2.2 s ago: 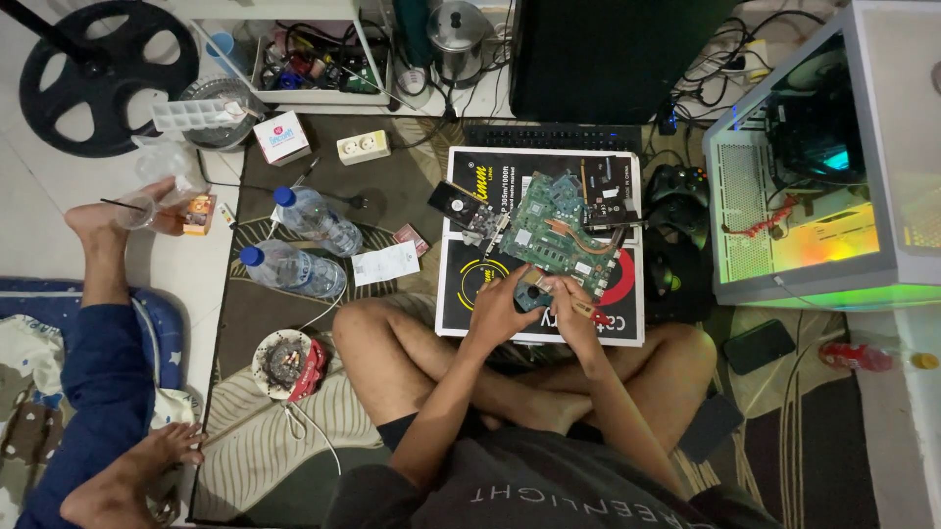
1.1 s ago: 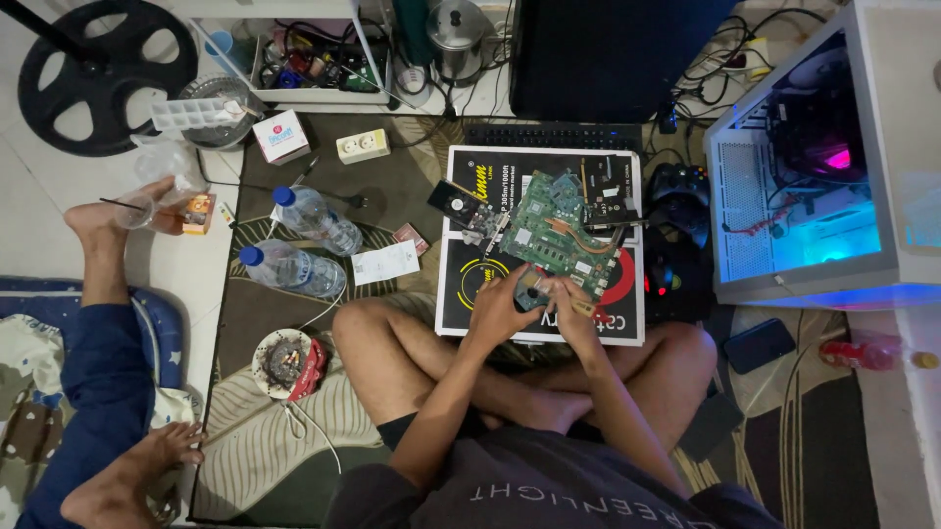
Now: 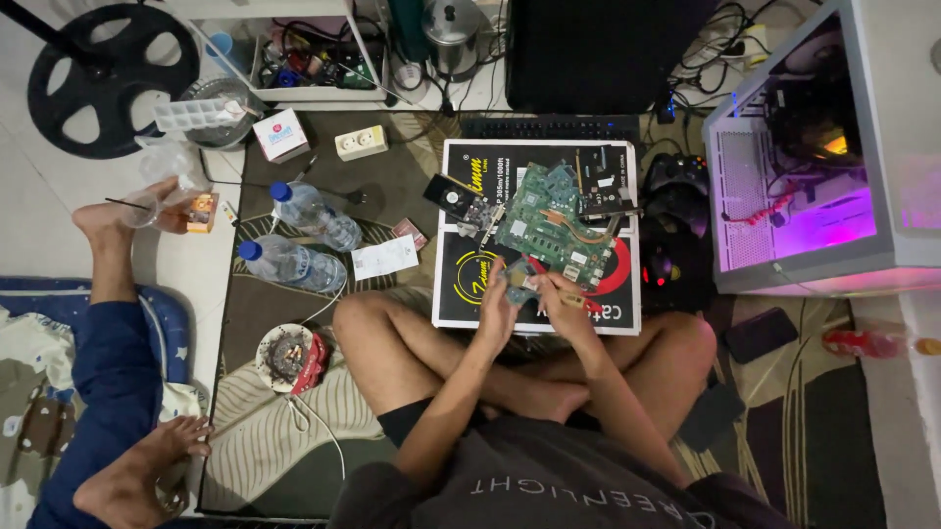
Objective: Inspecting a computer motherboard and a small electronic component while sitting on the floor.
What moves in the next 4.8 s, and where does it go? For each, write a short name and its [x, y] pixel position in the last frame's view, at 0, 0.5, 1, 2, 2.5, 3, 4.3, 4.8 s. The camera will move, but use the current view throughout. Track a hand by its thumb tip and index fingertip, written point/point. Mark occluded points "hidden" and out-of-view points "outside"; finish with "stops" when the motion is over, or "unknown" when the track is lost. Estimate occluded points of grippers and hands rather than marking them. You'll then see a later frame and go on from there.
wooden paintbrush with red tip: [566, 297] [552, 309] [567, 295] [557, 309] [561, 294] [559, 300] [568, 298] [553, 308]
left hand: [503, 279]/[498, 257] [488, 260]/[530, 254] [505, 261]/[527, 266] [502, 267]/[529, 259] stops
right hand: [541, 280]/[529, 280] [530, 293]/[524, 288] [543, 279]/[533, 277] [524, 300]/[515, 299] [538, 281]/[528, 277] [535, 294]/[523, 286] [542, 282]/[533, 278] [528, 298]/[519, 297]

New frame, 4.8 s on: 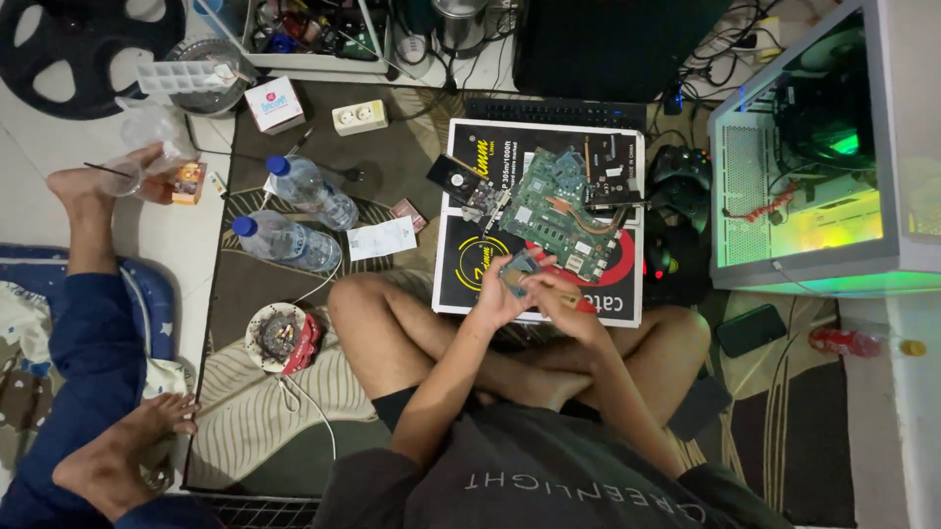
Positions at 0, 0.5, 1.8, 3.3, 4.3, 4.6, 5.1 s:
wooden paintbrush with red tip: [559, 295] [560, 295] [567, 290] [564, 289] [580, 276] stops
right hand: [534, 284]/[525, 283] [534, 285]/[528, 281] [544, 279]/[532, 273] [537, 277]/[529, 269] [568, 276]/[558, 277] [561, 282]/[553, 280] [555, 284]/[554, 300]

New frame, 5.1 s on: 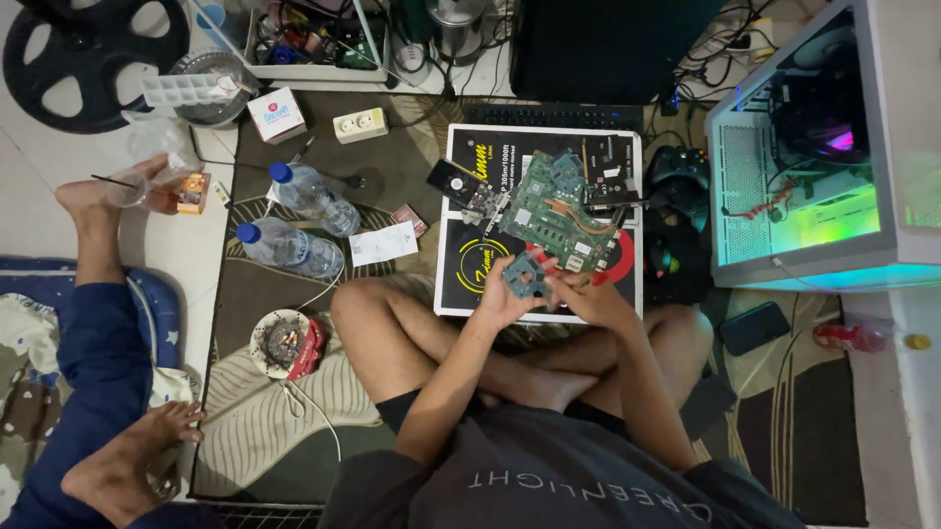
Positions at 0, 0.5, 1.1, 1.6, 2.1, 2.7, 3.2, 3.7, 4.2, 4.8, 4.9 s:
wooden paintbrush with red tip: [575, 282] [574, 296] [568, 308] [564, 296] [560, 290] [563, 291] [552, 298] [557, 293] [557, 295] stops
right hand: [551, 284]/[552, 300] [552, 292]/[544, 283] [543, 304]/[531, 295] [540, 290]/[532, 284] [533, 278]/[521, 267] [535, 276]/[525, 271] [527, 287]/[519, 281] [531, 284]/[522, 276] [533, 284]/[525, 280] [542, 289]/[537, 293] [533, 297]/[533, 309]

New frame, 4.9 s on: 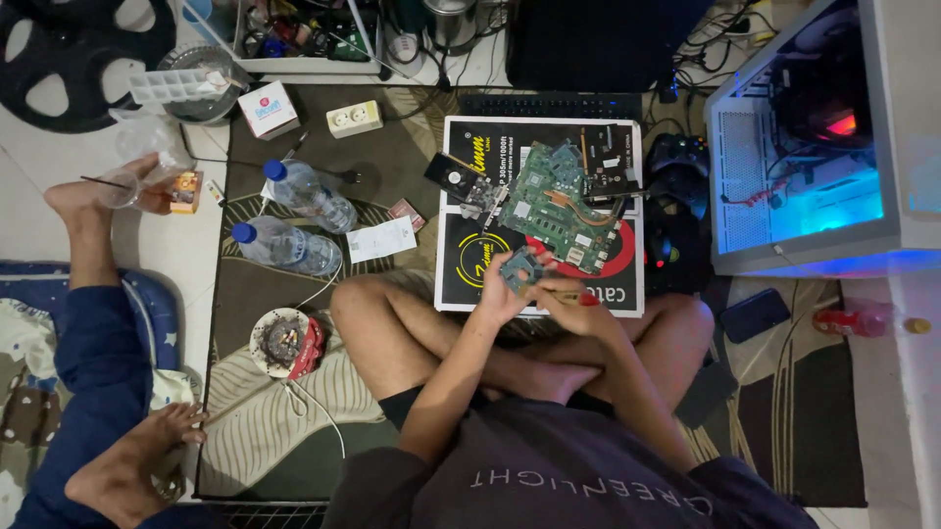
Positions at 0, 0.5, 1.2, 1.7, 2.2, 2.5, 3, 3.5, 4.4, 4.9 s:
wooden paintbrush with red tip: [563, 295] [584, 282] [607, 378] [637, 505] [639, 496] [764, 487] [575, 278] stops
right hand: [534, 293]/[534, 306] [551, 266]/[560, 295] [734, 526]/[733, 520] outside [668, 419]/[642, 418] [623, 345]/[638, 357] [559, 260]/[545, 262] [553, 256]/[541, 259] [556, 258]/[544, 273] [555, 262]/[539, 266]

